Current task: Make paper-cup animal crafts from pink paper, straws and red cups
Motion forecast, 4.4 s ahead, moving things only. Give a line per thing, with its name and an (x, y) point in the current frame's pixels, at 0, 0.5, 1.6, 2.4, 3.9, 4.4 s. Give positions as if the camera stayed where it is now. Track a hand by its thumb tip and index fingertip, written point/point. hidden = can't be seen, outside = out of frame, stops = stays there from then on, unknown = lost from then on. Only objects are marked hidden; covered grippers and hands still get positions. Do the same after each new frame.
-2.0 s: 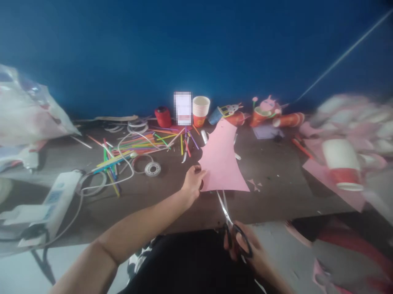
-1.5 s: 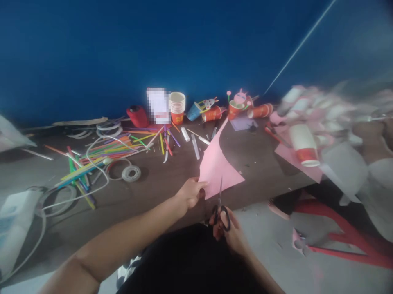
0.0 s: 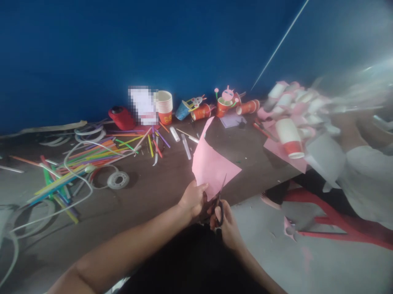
pink paper sheet: (211, 165) (211, 165) hidden (139, 151) (137, 156) (138, 156)
black-handled scissors: (218, 204) (217, 204) (152, 173) (164, 172) (166, 176) (167, 177)
right hand: (216, 205)/(215, 209) (215, 205)/(214, 211) (150, 179)/(157, 182) (162, 176)/(168, 182) (164, 179)/(173, 184) (164, 180)/(173, 184)

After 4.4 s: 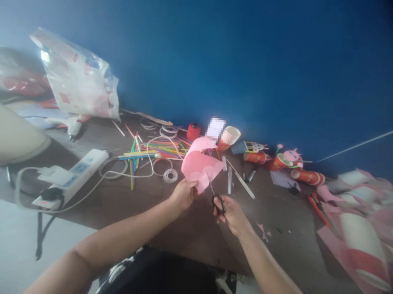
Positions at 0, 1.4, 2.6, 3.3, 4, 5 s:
pink paper sheet: (200, 164) (200, 165) (202, 163) (206, 166) (209, 167) (217, 170)
black-handled scissors: (215, 195) (216, 199) (218, 198) (220, 201) (223, 203) (225, 205)
left hand: (199, 182)/(199, 178) (197, 183)/(195, 180) (194, 182)/(194, 180) (196, 185)/(201, 181) (197, 186)/(202, 183) (197, 190)/(203, 189)
right hand: (214, 198)/(216, 205) (216, 200)/(219, 206) (218, 202)/(222, 207) (219, 204)/(223, 210) (222, 206)/(227, 212) (225, 211)/(229, 215)

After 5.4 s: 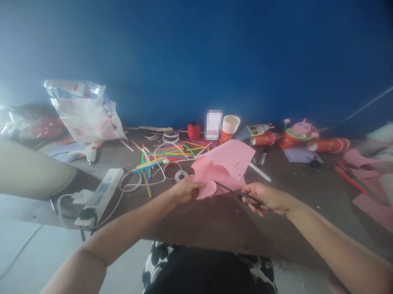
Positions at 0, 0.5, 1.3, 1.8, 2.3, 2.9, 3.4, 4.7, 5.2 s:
pink paper sheet: (225, 164) (232, 166) (229, 173) (230, 172) (232, 181) (236, 176) (240, 171) stops
black-handled scissors: (238, 194) (241, 196) (245, 199) (245, 201) (243, 203) (243, 204) (234, 196) (229, 196) (230, 195)
left hand: (208, 184)/(213, 184) (212, 185)/(216, 187) (216, 191)/(218, 191) (216, 190)/(219, 187) (216, 192)/(218, 189) (214, 195)/(215, 191) (211, 172)/(216, 177) (215, 178)/(214, 180) (214, 178)/(215, 179)
right hand: (240, 198)/(244, 202) (242, 200)/(246, 204) (248, 204)/(252, 206) (247, 204)/(249, 208) (246, 207)/(247, 210) (246, 209)/(246, 210) (236, 198)/(241, 205) (229, 199)/(232, 204) (230, 199)/(233, 203)

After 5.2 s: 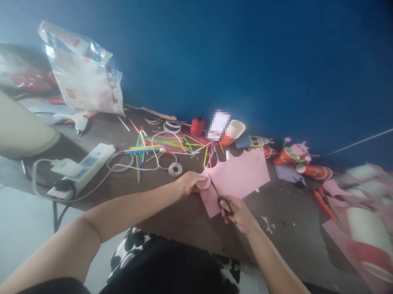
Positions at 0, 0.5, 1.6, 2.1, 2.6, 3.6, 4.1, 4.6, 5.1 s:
pink paper sheet: (235, 178) (237, 182) (234, 189) (233, 193) (232, 196) (224, 210) (222, 217) stops
left hand: (208, 178)/(208, 179) (208, 180)/(208, 180) (209, 182)/(207, 182) (210, 183)/(207, 184) (209, 184)/(207, 185) (208, 185)/(206, 188) (207, 188)/(204, 189) (207, 188)/(203, 190) (205, 182)/(202, 183)
right hand: (220, 201)/(221, 205) (223, 201)/(226, 206) (225, 202)/(229, 206) (224, 200)/(228, 204) (225, 201)/(229, 205) (224, 202)/(228, 205) (226, 206)/(230, 205) (224, 204)/(227, 206) (223, 200)/(226, 204)

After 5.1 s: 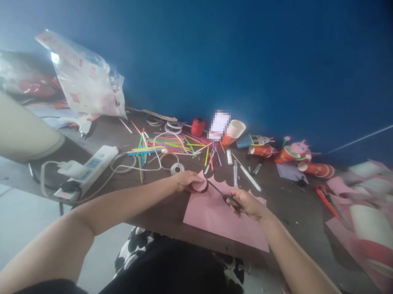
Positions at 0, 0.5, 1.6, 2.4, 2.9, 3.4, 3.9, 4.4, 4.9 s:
pink paper sheet: (224, 214) (226, 213) (225, 218) (222, 225) (221, 224) (221, 224) (221, 224) (221, 225) (237, 216)
left hand: (207, 182)/(204, 182) (208, 181)/(205, 182) (208, 184)/(205, 184) (206, 182)/(205, 182) (207, 183)/(205, 183) (207, 184)/(205, 185) (207, 183)/(206, 184) (206, 184)/(205, 184) (199, 175)/(203, 177)

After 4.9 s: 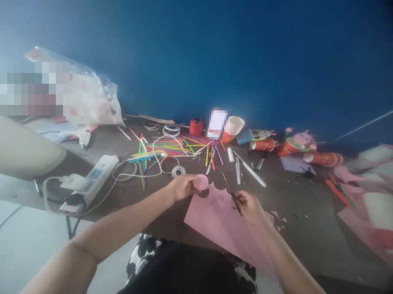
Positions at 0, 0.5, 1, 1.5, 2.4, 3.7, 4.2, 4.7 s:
black-handled scissors: (233, 195) (233, 198) (226, 185) (224, 184) (227, 193) (230, 196) stops
small pink paper circle: (201, 182) (207, 200) (195, 180) (199, 186) (211, 185) (212, 190) stops
left hand: (200, 177)/(204, 178) (209, 200)/(212, 196) (197, 179)/(198, 176) (207, 186)/(207, 185) (214, 183)/(213, 183) (217, 185)/(213, 191) stops
right hand: (230, 200)/(234, 202) (230, 197)/(234, 199) (222, 182)/(225, 185) (218, 181)/(222, 183) (227, 197)/(227, 204) (230, 199)/(234, 205) stops

